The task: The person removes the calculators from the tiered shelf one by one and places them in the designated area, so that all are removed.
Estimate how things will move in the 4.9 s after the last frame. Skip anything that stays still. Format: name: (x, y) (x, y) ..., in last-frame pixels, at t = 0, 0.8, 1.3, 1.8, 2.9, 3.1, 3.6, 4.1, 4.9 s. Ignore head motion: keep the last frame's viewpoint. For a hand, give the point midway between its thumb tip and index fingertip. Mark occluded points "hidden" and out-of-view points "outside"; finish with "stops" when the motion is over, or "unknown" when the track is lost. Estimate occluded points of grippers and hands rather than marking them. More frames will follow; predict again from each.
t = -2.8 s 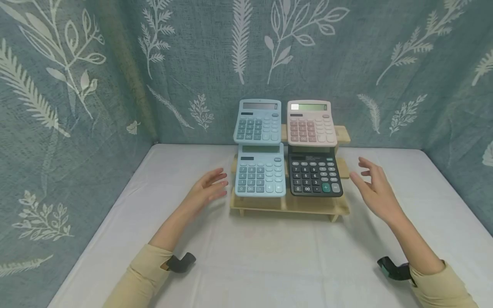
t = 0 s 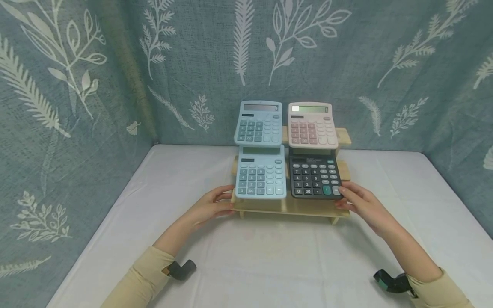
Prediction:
black calculator: (315, 175) (315, 174) (315, 175) (316, 176) (332, 186) (339, 184) (355, 179) (369, 176) (381, 166)
right hand: (324, 184) (322, 188) (323, 189) (326, 193) (347, 201) (350, 201) (366, 200) (380, 198) (389, 188)

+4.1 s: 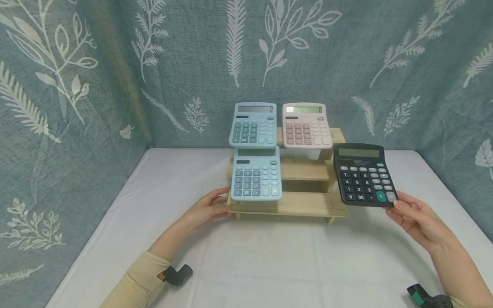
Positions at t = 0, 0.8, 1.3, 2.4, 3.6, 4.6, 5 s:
black calculator: (364, 175) (376, 165) (369, 164) (358, 172) (359, 174) stops
right hand: (375, 196) (383, 187) (378, 183) (367, 184) (366, 186) stops

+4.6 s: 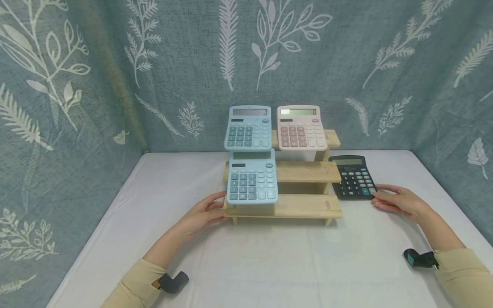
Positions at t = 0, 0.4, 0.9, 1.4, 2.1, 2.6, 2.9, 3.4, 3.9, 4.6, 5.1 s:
right hand: (363, 189) (363, 189) (359, 173) (335, 170) (295, 184) (278, 192) (271, 195) (262, 194) stops

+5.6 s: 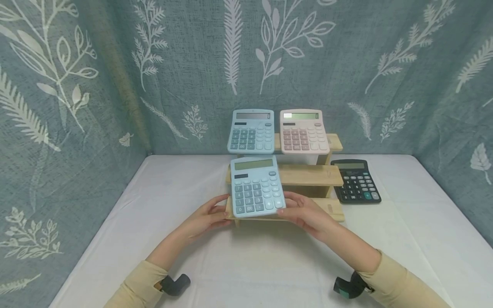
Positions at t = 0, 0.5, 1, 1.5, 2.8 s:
light blue calculator: (257, 186) (261, 193) (272, 200) (289, 199) (348, 187)
right hand: (268, 199) (275, 206) (286, 211) (304, 211) (363, 207)

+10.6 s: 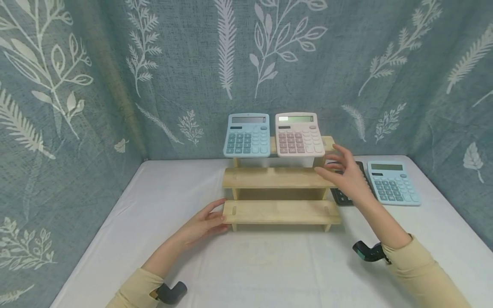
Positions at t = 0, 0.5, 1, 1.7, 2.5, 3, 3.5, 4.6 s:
pink calculator: (298, 134) (298, 134) (298, 134) (298, 134) (298, 134) (298, 134) (300, 139) (336, 164)
right hand: (315, 155) (308, 151) (302, 146) (301, 145) (302, 145) (302, 148) (306, 155) (337, 183)

